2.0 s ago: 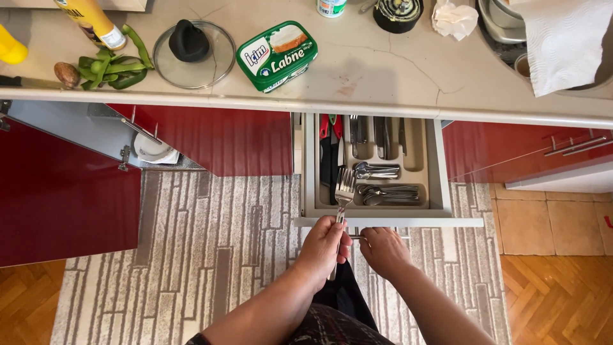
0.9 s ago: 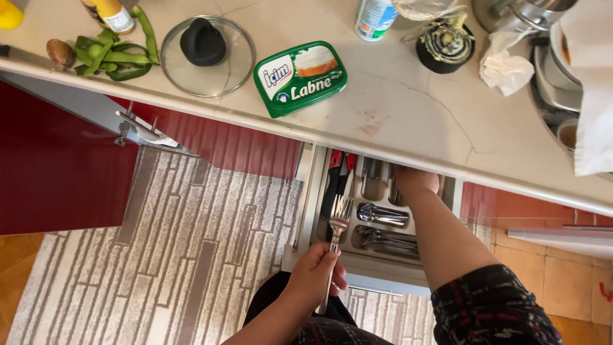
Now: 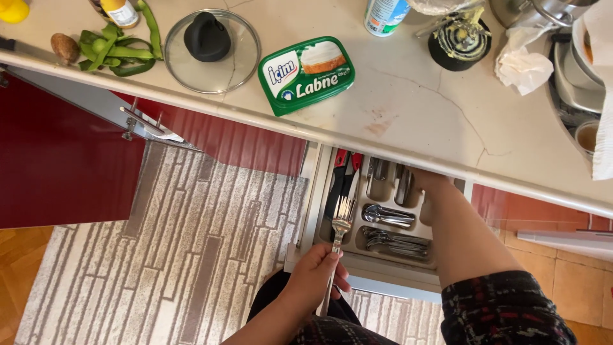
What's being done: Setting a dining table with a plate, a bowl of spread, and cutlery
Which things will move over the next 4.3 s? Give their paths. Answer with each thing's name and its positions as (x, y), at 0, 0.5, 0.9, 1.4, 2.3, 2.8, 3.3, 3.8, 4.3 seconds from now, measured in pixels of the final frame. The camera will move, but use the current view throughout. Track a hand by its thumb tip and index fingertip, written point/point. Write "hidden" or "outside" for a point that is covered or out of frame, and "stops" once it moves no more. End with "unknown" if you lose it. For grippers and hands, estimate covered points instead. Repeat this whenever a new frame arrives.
bunch of metal forks: (335, 249) (333, 247) (349, 265) (384, 339) outside outside outside outside hidden
single metal fork: hidden (394, 212) (365, 264) hidden hidden hidden hidden hidden hidden
left hand: (336, 254)/(342, 257) (333, 251)/(338, 257) (348, 270)/(358, 273) (381, 337)/outside outside outside outside outside outside
right hand: (402, 161)/(406, 166) (396, 207)/(401, 212) (364, 271)/(365, 274) (379, 344)/outside outside outside outside outside outside

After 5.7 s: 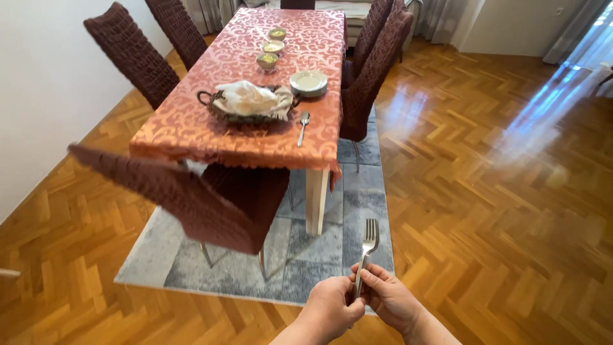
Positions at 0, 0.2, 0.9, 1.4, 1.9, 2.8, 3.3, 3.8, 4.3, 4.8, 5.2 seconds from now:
bunch of metal forks: (363, 261) (362, 222) (333, 143) (317, 145) (318, 151) (312, 169) stops
left hand: (361, 300)/(348, 306) (355, 246)/(350, 249) (336, 151)/(331, 154) (319, 152)/(315, 153) (317, 158)/(312, 155) (312, 103)/(299, 111) (307, 93)/(295, 98) (306, 80)/(294, 86) (306, 78)/(293, 87) (300, 81)/(291, 87) (297, 86)/(295, 89)
right hand: (364, 273)/(354, 269) (364, 231)/(353, 227) (396, 148)/(390, 150) (342, 129)/(337, 135) (323, 143)/(317, 147) (323, 81)/(319, 82) (317, 80)/(312, 83) (312, 67)/(307, 69) (311, 71)/(308, 72) (314, 66)/(312, 69) (314, 66)/(313, 67)

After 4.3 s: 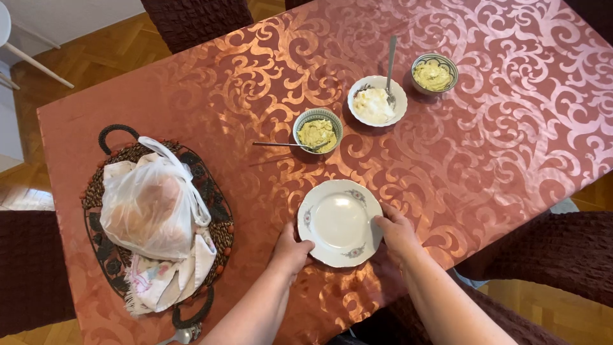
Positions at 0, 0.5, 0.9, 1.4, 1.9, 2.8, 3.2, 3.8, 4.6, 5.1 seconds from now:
stack of white floral plates: (340, 223) (339, 225) (339, 227) (330, 241) (330, 227) (328, 229) (335, 226) (339, 213) stops
white floral plate: hidden hidden (340, 225) (360, 211) (489, 131) (506, 130) stops
white floral plate: hidden hidden hidden hidden hidden hidden hidden (336, 226) (335, 233) (277, 294)
left hand: (315, 243)/(296, 220) (302, 236)/(292, 219) (295, 232)/(296, 225) (309, 222)/(308, 210) (314, 241)/(314, 231) (309, 243)/(309, 233) (302, 241)/(302, 231) (297, 236)/(292, 227) (290, 251)/(292, 240) (226, 319)/(226, 297)
right hand: (377, 216)/(381, 203) (383, 221)/(383, 213) (382, 221)/(379, 219) (403, 223)/(400, 207) (506, 171)/(522, 165) (506, 167)/(523, 162) (520, 167)/(534, 170) (381, 214)/(375, 208) (377, 224)/(375, 213) (323, 274)/(313, 253)

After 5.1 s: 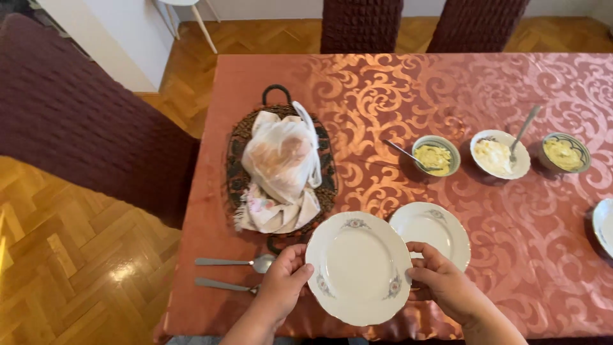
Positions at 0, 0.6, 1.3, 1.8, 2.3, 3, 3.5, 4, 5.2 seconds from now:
white floral plate: (358, 268) outside outside outside outside outside outside outside (407, 90)
left hand: (311, 265)/(313, 250) outside/(59, 329) outside outside outside outside outside outside (334, 57)/(340, 63)
right hand: (407, 272)/(401, 252) (168, 334)/(175, 294) outside outside outside outside outside (259, 31)/(280, 41) (378, 104)/(385, 116)

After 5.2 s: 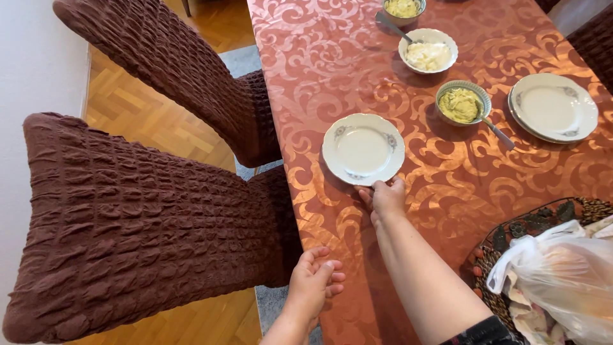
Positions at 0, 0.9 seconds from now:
left hand: (330, 264)/(328, 253) (325, 314)/(325, 318)
right hand: (376, 186)/(385, 175) (383, 242)/(389, 235)

